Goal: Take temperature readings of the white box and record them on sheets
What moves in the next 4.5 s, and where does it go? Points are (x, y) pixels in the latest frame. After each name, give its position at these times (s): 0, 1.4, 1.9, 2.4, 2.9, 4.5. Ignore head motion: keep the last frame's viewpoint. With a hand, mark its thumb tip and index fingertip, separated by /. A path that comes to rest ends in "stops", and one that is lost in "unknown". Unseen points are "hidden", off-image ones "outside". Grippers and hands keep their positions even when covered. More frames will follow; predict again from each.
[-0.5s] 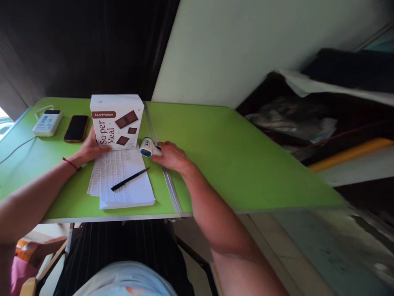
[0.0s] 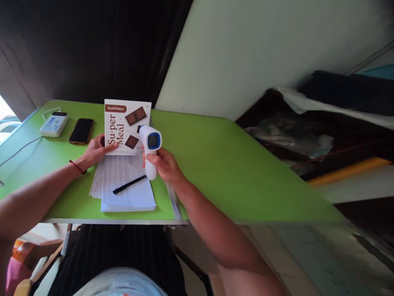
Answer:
black pen: (130, 183) (130, 183) (130, 183) (130, 183) (130, 183) (135, 160)
white and blue infrared thermometer: (151, 149) (137, 158) (136, 159) (137, 159) (137, 160) (152, 154)
left hand: (119, 145)/(113, 140) (120, 147)/(114, 141) (121, 148)/(115, 141) (122, 148)/(115, 139) (122, 149)/(116, 139) (113, 138)/(103, 126)
right hand: (144, 154)/(145, 156) (128, 160)/(133, 164) (129, 162)/(133, 165) (129, 162)/(133, 165) (129, 163)/(133, 165) (149, 171)/(149, 171)

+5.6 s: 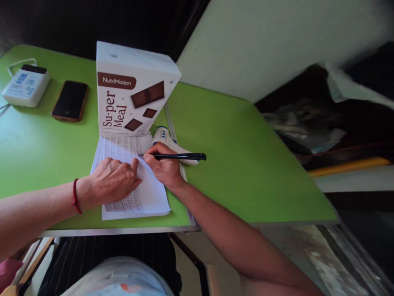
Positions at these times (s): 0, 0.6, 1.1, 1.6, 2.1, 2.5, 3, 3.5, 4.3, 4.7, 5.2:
black pen: (173, 156) (174, 156) (175, 156) (175, 156) (177, 155) (177, 157) (181, 155) (179, 155) (179, 155) (182, 177) (146, 178)
left hand: (137, 180)/(132, 165) (137, 179)/(132, 163) (137, 178)/(132, 162) (137, 178)/(132, 161) (137, 178)/(133, 162) (136, 177)/(133, 162) (137, 178)/(133, 163) (137, 177)/(133, 163) (137, 177)/(133, 163) (134, 159)/(128, 159) unknown
right hand: (144, 153)/(148, 159) (144, 154)/(150, 160) (146, 153)/(150, 159) (147, 153)/(151, 159) (148, 153)/(152, 158) (147, 153)/(152, 158) (150, 152)/(154, 158) (150, 153)/(155, 159) (148, 152)/(153, 158) (160, 152)/(156, 155) (162, 157)/(156, 150)

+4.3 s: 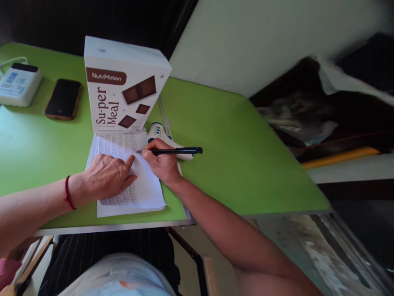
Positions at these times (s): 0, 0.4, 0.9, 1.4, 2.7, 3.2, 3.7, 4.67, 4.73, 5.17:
white Super Meal box: (123, 86) (123, 86) hidden hidden (131, 96) (133, 96) (133, 96) (134, 96) (134, 96) (121, 84)
black pen: (171, 150) (174, 172) (138, 174) stops
white and blue infrared thermometer: (166, 140) (166, 140) (158, 138) (166, 123) (147, 149) (147, 149) (148, 149) (149, 150) (151, 148) (156, 137)
left hand: (133, 174)/(129, 161) (129, 157)/(123, 157) unknown
right hand: (143, 149)/(148, 155) (154, 149)/(151, 152) (158, 154)/(152, 147) (155, 136)/(159, 130) (137, 150)/(138, 156) (137, 150)/(137, 156) (136, 150)/(138, 156) (135, 151)/(137, 155) (139, 150)/(140, 152) (152, 147)/(154, 133)

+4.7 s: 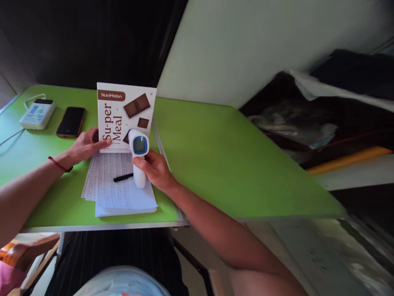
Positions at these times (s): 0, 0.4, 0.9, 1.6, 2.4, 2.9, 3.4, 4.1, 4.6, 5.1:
white Super Meal box: (125, 118) (116, 110) stops
black pen: (130, 175) (130, 175) (134, 173) (155, 156) (144, 160) (146, 159) (148, 159) (149, 159) (150, 159) (153, 158)
white and blue infrared thermometer: (139, 155) (151, 148) stops
left hand: (113, 142)/(109, 136) (105, 135)/(98, 123) (103, 135)/(92, 113) (126, 184)/(123, 172) stops
right hand: (132, 158)/(135, 161) (149, 158)/(150, 145) (147, 171)/(142, 170) (138, 161)/(141, 159) (135, 162)/(139, 167) (136, 161)/(141, 166) (137, 162)/(141, 166) (139, 161)/(141, 165) stops

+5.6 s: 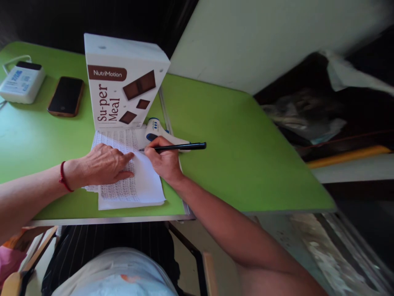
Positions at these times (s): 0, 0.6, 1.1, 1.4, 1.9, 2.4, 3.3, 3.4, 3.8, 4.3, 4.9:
white Super Meal box: (123, 82) (123, 82) (123, 82) (123, 82) (120, 87) (120, 84) (134, 92) (134, 90) stops
black pen: (174, 147) (171, 148) (189, 157) (145, 172) (137, 173) stops
white and blue infrared thermometer: (164, 134) (164, 134) (164, 134) (164, 134) (159, 133) (177, 121) (147, 146) stops
left hand: (127, 172)/(126, 158) (128, 172)/(125, 159) (121, 134)/(120, 138) (101, 103)/(84, 73) (106, 124)/(96, 96) (109, 115)/(97, 97) (119, 123)/(111, 111) stops
right hand: (146, 147)/(150, 152) (144, 147)/(148, 153) (155, 145)/(155, 145) (155, 161)/(150, 162) (155, 142)/(156, 126) (163, 130)/(161, 127) (132, 150)/(135, 149) stops

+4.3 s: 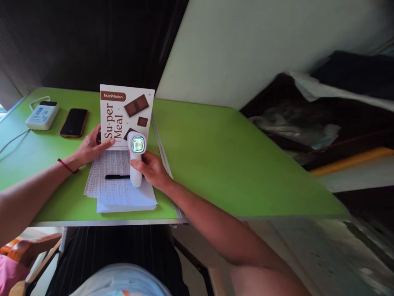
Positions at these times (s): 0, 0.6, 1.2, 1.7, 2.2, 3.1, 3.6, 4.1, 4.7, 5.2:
white Super Meal box: (126, 118) (126, 116) (125, 115) (119, 113) stops
black pen: (126, 177) (126, 177) (126, 177) (126, 177) (129, 176) (149, 161) (145, 161) (146, 160) (148, 160) (149, 159)
white and blue infrared thermometer: (136, 156) (137, 155) (146, 148) (152, 150) (156, 151) stops
left hand: (117, 141)/(112, 131) (117, 141)/(113, 132) (116, 138)/(112, 132) (109, 138)/(102, 122) (106, 133)/(88, 109) (125, 174)/(127, 171) (125, 175)/(127, 172) stops
right hand: (128, 161)/(132, 161) (127, 160)/(132, 162) (140, 155)/(145, 156) (155, 159)/(154, 153) (144, 178)/(143, 181) (137, 162)/(142, 165) (137, 162)/(141, 168) (137, 163)/(142, 167) (138, 163)/(143, 167) (140, 162)/(144, 166)

